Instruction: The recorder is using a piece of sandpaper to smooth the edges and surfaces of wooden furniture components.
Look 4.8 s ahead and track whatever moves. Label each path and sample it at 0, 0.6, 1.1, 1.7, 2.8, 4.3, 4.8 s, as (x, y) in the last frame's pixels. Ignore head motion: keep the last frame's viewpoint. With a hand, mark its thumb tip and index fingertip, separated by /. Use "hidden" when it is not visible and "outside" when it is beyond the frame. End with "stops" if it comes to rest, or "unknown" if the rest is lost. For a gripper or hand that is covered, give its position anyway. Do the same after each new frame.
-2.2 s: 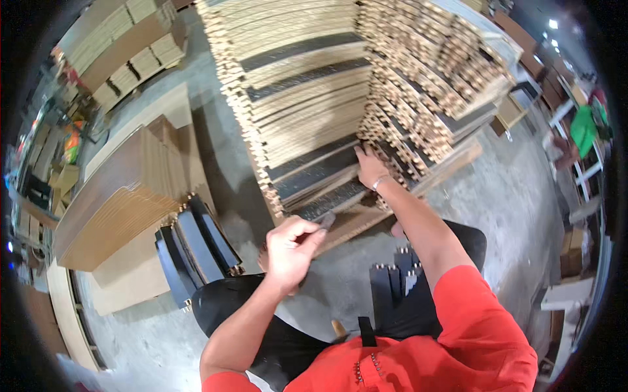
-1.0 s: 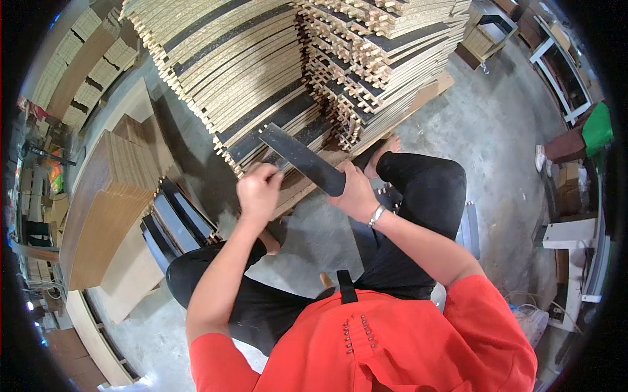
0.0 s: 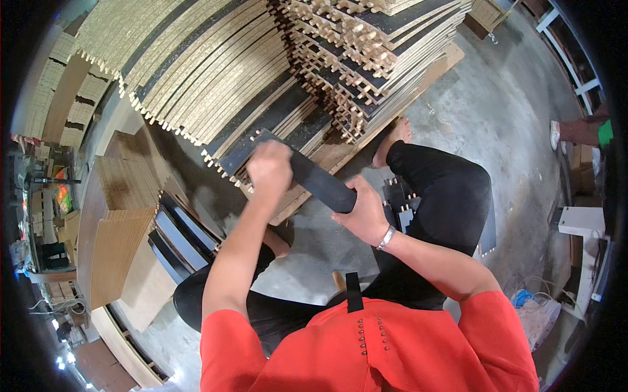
black wooden slat with end dowels: (310, 174) (311, 178) (311, 174) (310, 170) (312, 170) (460, 223) (456, 227)
left hand: (273, 152)/(275, 154) (278, 151)/(279, 154) (307, 170)/(305, 174) (329, 197)/(328, 196) (269, 135)/(268, 136) (242, 215)/(244, 215) (239, 208)/(243, 209)
right hand: (334, 213)/(348, 190) (336, 217)/(348, 189) (356, 207)/(353, 183) (348, 212)/(352, 177) (359, 190)/(347, 207) (453, 257)/(459, 249) (475, 210)/(480, 200)

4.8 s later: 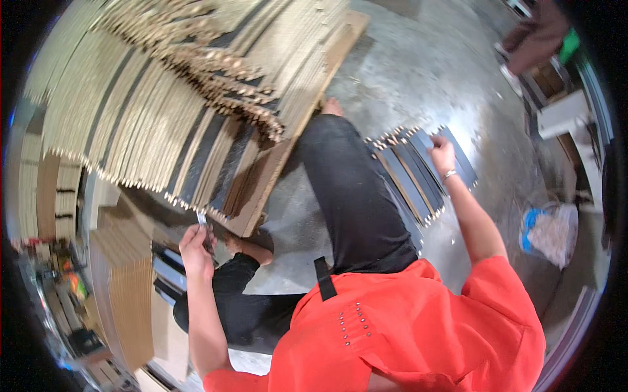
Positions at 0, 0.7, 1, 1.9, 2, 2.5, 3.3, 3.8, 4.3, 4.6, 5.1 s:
small flat metal scraper blade: (202, 220) (175, 219) (181, 214) (176, 221) (178, 222) (207, 209) hidden hidden hidden hidden hidden
black wooden slat with end dowels: hidden (195, 186) (195, 181) (247, 226) (240, 228) (238, 204) (263, 201) (259, 198) (263, 196) stops
left hand: (201, 227)/(205, 227) (177, 226)/(180, 226) (182, 221)/(186, 223) (177, 224)/(180, 224) (178, 226)/(182, 226) (208, 214)/(210, 215) (232, 194)/(231, 196) (238, 191)/(239, 192) (245, 192)/(244, 196) (239, 191)/(240, 191) (227, 189)/(227, 190)
right hand: (428, 150)/(430, 139) (229, 132)/(215, 119) (237, 128)/(218, 117) (288, 189)/(298, 200) (288, 189)/(296, 200) (294, 211)/(291, 181) (304, 224)/(306, 203) (300, 219)/(303, 206) (307, 220)/(309, 199) (310, 218)/(313, 196) (310, 219)/(317, 197)

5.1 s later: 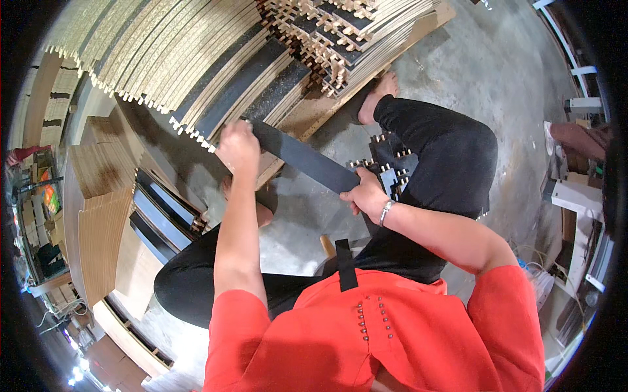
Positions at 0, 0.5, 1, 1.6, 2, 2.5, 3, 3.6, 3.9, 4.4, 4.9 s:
black wooden slat with end dowels: (305, 159) (318, 159) (302, 142) (307, 152) (310, 154) (308, 150) (306, 153) (303, 152) (303, 151) (310, 153) (310, 153)
left hand: (253, 129)/(253, 131) (307, 154)/(311, 155) (341, 161)/(339, 161) (248, 126)/(248, 128) (256, 127)/(255, 127) (265, 132)/(266, 133) (246, 128)/(242, 124) (238, 132)/(234, 131) (279, 156)/(275, 150) (278, 133)/(280, 136) (275, 130)/(276, 133)
right hand: (342, 197)/(354, 173) (345, 192)/(349, 172) (344, 180)/(347, 157) (346, 190)/(352, 168) (345, 193)/(354, 169) (346, 190)/(357, 167) (341, 191)/(354, 168) (345, 186)/(353, 161) (346, 176)/(335, 190) (352, 169)/(342, 186) (353, 166)/(341, 182)

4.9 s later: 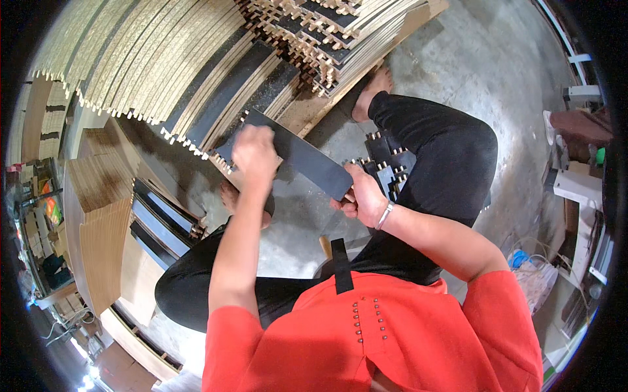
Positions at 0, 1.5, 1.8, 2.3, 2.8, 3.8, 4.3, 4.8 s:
small flat metal scraper blade: hidden hidden hidden hidden (264, 123) (255, 134) (291, 193) (205, 160)
black wooden slat with end dowels: (301, 157) (302, 147) (304, 146) (305, 147) (307, 154) (279, 152) (264, 209) (268, 212)
left hand: (264, 135)/(266, 137) (334, 177)/(335, 174) (322, 185)/(323, 181) (308, 163)/(308, 163) (264, 131)/(262, 131) (256, 145)/(256, 140) (281, 203)/(279, 196) (212, 175)/(206, 163)
right hand: (346, 168)/(334, 185) (339, 198)/(326, 166) (340, 195)/(326, 170) (340, 196)/(325, 170) (343, 197)/(331, 178) (335, 217)/(323, 203) (228, 149)/(203, 141) (247, 74)/(221, 109)

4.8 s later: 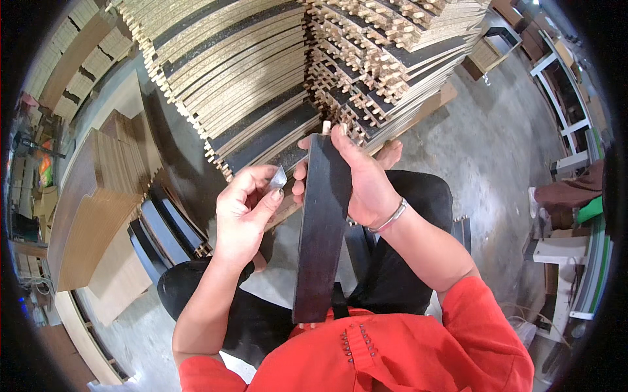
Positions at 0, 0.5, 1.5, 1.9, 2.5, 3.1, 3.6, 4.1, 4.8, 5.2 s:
small flat metal scraper blade: (278, 179) (302, 204) (303, 207) (266, 188) (220, 170) (246, 175) (266, 179) (263, 177) (253, 174) (270, 186)
black wooden slat with end dowels: (323, 227) (326, 233) (330, 242) (321, 250) (299, 226) (280, 210) (296, 191) (295, 188) (294, 195) (300, 192)
left hand: (280, 192)/(277, 182) (295, 214)/(296, 197) (291, 213)/(291, 198) (295, 198)/(289, 193) (256, 176)/(249, 172) (204, 157)/(205, 152) (262, 190)/(258, 175) (261, 189)/(254, 176) (252, 185)/(245, 174) (264, 193)/(258, 183)
right hand: (337, 130)/(306, 146) (333, 133)/(304, 161) (325, 142)/(300, 166) (303, 161)/(284, 191) (278, 229)/(274, 212) (286, 245)/(274, 223) (295, 209)/(290, 197) (296, 211)/(294, 197) (294, 218)/(293, 205) (298, 213)/(297, 202)

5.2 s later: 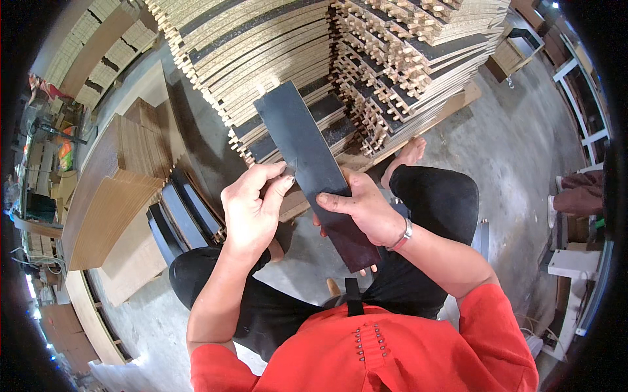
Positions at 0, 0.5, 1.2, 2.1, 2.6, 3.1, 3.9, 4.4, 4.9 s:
small flat metal scraper blade: (289, 170) (283, 168) (280, 165) (324, 209) (326, 206) (317, 201) (301, 193) (295, 190) (310, 181)
black wooden slat with end dowels: (319, 176) (316, 177) (319, 179) (368, 153) (365, 153) (356, 162) (325, 183) (327, 184) (328, 188)
left hand: (283, 176)/(277, 166) (279, 174)/(274, 165) (277, 173)/(272, 164) (337, 229)/(336, 210) (337, 219)/(335, 212) (322, 192)/(323, 199) (328, 196)/(319, 198) (321, 197)/(316, 193) (306, 190)/(304, 182)
right hand: (315, 197)/(316, 188) (314, 198)/(315, 186) (317, 198)/(318, 190) (386, 123)/(363, 137) (382, 124)/(356, 140) (371, 124)/(338, 156) (327, 164)/(310, 185) (328, 163)/(307, 191) (334, 154)/(320, 193)

